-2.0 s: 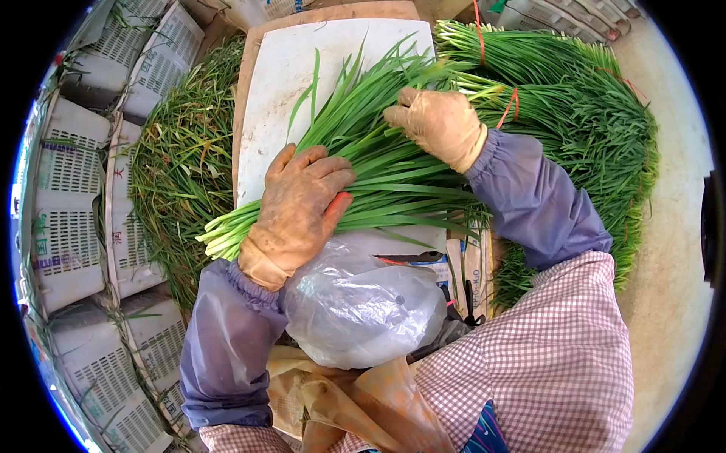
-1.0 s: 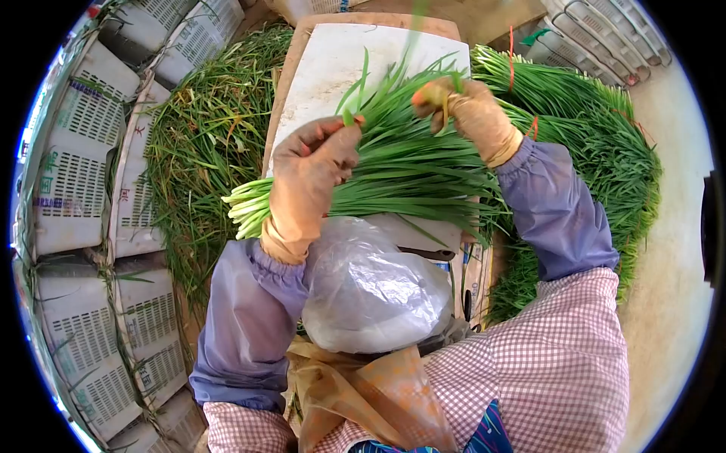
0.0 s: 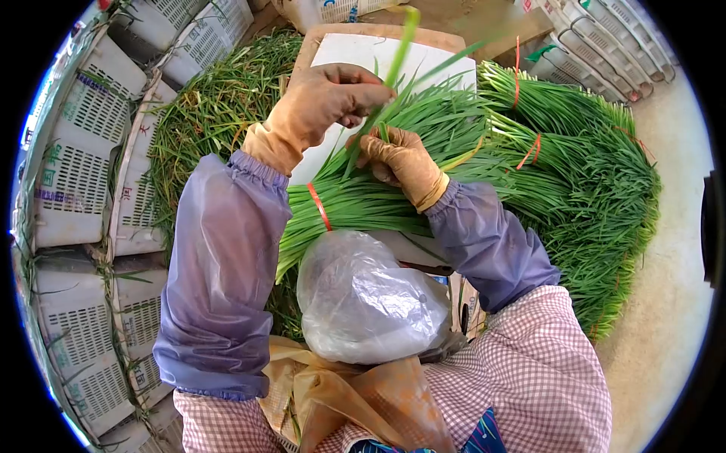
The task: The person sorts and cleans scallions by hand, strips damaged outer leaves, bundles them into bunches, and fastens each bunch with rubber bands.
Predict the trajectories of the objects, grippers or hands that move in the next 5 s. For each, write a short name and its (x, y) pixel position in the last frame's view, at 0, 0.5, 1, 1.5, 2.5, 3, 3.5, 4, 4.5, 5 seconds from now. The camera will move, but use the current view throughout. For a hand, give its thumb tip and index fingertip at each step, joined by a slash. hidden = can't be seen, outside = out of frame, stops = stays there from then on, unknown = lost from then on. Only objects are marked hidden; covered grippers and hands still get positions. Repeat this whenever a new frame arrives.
scallion bunch tied with a red band: (369, 193) (368, 192) (373, 190) (371, 188) (397, 185) (398, 188) (401, 187) (425, 154) (397, 176) (407, 161)
left hand: (385, 89)/(382, 92) (407, 102)/(397, 102) (317, 169)/(311, 155) (323, 183)/(325, 170) (324, 184)/(325, 171) (353, 177)/(357, 163) (389, 180)/(385, 168) (385, 176)/(382, 163) (343, 203)/(319, 139) (348, 226)/(328, 144)
right hand: (362, 144)/(354, 149) (364, 147)/(353, 158) (353, 160)/(355, 158) (436, 103)/(436, 99) (453, 159)/(450, 148) (461, 167)/(456, 164) (472, 161)/(472, 154) (402, 175)/(393, 158) (455, 133)/(460, 128) (391, 215)/(386, 166)

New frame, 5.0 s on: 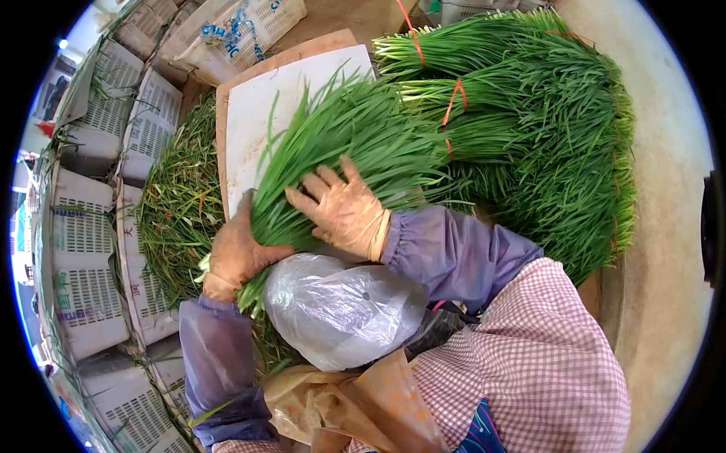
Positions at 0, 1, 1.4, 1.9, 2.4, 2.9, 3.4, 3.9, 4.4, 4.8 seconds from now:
scallion bunch tied with a red band: (312, 176) (314, 173) (316, 175) (311, 181) (287, 180) (282, 172) (304, 162) (305, 175) (296, 174) (296, 175)
left hand: (287, 253)/(247, 192) (275, 235)/(257, 170) (273, 230)/(256, 166) (274, 229)/(250, 164) (329, 216)/(334, 192) (312, 228)/(310, 203) (309, 177)/(314, 169) (308, 188)/(311, 166) (306, 186)/(308, 173) (305, 184)/(304, 179)
right hand: (319, 228)/(289, 191) (448, 142)/(441, 141) (412, 189)/(408, 175) (418, 187)/(417, 177) (407, 194)/(406, 193) (426, 177)/(428, 173) (352, 203)/(339, 184) (370, 180)/(367, 166) (353, 165)/(353, 158) (339, 180)/(343, 174)

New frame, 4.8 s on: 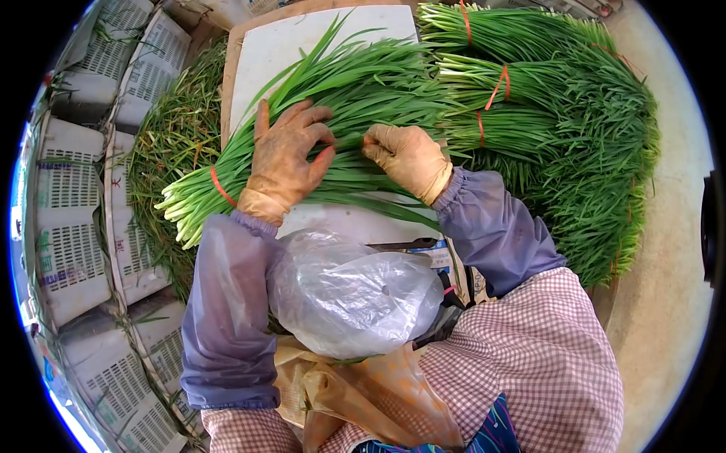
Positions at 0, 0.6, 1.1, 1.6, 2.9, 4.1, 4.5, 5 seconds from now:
scallion bunch tied with a red band: (318, 136) (338, 134) (339, 137) (329, 130) (340, 172) (326, 184) (319, 185) (325, 183)
left hand: (326, 149)/(327, 142) (328, 153)/(329, 146) (328, 154)/(329, 147) (247, 172)/(223, 106) (286, 244)/(304, 221) (290, 171)/(303, 157) (297, 184)/(308, 175) (299, 184)/(308, 158)
right hand: (368, 150)/(372, 143) (352, 161)/(356, 151) (421, 260)/(414, 246) (363, 165)/(331, 111) (390, 182)/(363, 157) (447, 86)/(441, 84) (369, 120)/(365, 109) (390, 164)/(385, 157)

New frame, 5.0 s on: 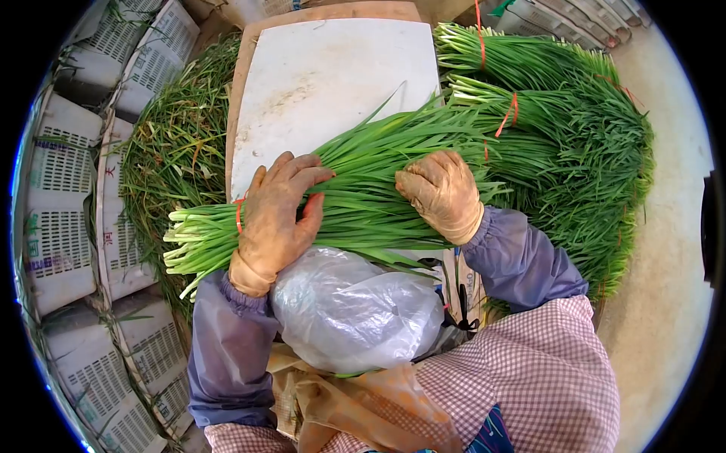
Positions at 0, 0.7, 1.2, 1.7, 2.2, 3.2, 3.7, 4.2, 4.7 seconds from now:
scallion bunch tied with a red band: (340, 198) (341, 198) (334, 204) (320, 205) (286, 216) (338, 191) (349, 187) (367, 182) (379, 193)
left hand: (314, 197)/(326, 171) (317, 204)/(328, 189) (313, 204)/(325, 181) (310, 198)/(313, 161) (242, 213)/(224, 178) (269, 256)/(246, 192) (268, 256)/(248, 196) (283, 253)/(255, 193) (277, 251)/(260, 182)
right hand: (405, 185)/(403, 177) (397, 130)/(390, 121) (375, 145)/(371, 135) (359, 152)/(351, 141) (281, 148)/(286, 163) (285, 390)/(257, 374) (467, 173)/(466, 163) (548, 149)/(538, 151) (489, 164)/(483, 167)

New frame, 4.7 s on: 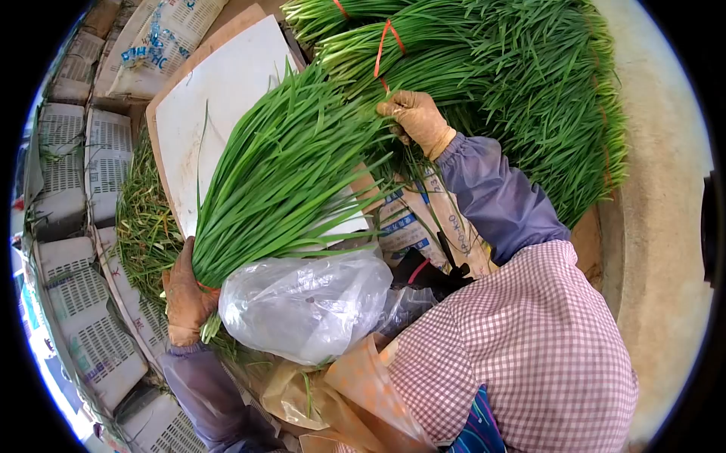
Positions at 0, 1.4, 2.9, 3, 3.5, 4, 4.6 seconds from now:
scallion bunch tied with a red band: (272, 198) (243, 201) (246, 206) (245, 205) (245, 205) (258, 195) (255, 198)
left hand: (225, 281)/(188, 238) (221, 275)/(189, 250) (215, 276)/(194, 256) (214, 278)/(198, 260) (214, 278)/(200, 260) (215, 274)/(195, 256) (224, 275)/(194, 254)
right hand: (378, 108)/(376, 114) (431, 94)/(426, 92) (297, 224)/(301, 214) (312, 218)/(315, 210) (317, 107)/(327, 108) (383, 166)/(379, 170) (354, 84)/(361, 84)

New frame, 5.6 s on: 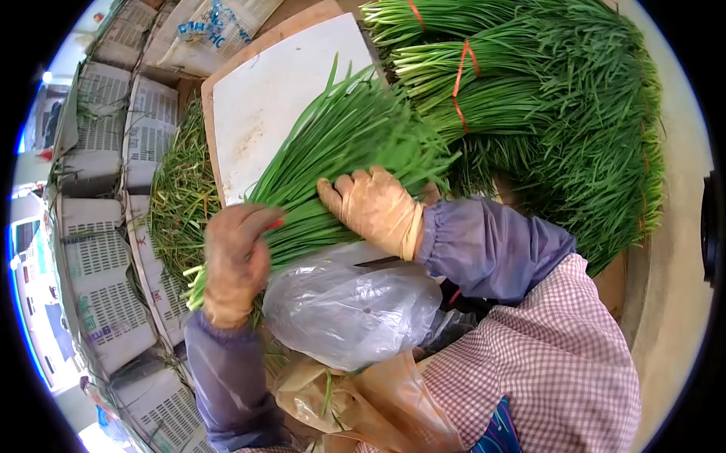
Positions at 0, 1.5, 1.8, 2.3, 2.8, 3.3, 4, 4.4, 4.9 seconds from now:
scallion bunch tied with a red band: (306, 193) (317, 201) (308, 203) (269, 227) (301, 205) (323, 200) (315, 203) stops
left hand: (261, 226)/(279, 204) (301, 216)/(304, 189) (300, 214)/(301, 190) (291, 204)/(287, 185) (297, 208)/(299, 199) (307, 210)/(299, 184) (293, 184)/(282, 174) stops
right hand: (345, 205)/(333, 189) (356, 115)/(350, 105) (349, 115)/(347, 111) (325, 158)/(321, 153) (348, 223)/(355, 220) (368, 231)/(345, 193) (389, 239)/(378, 208) (397, 124)/(391, 119) (343, 137)/(337, 135)

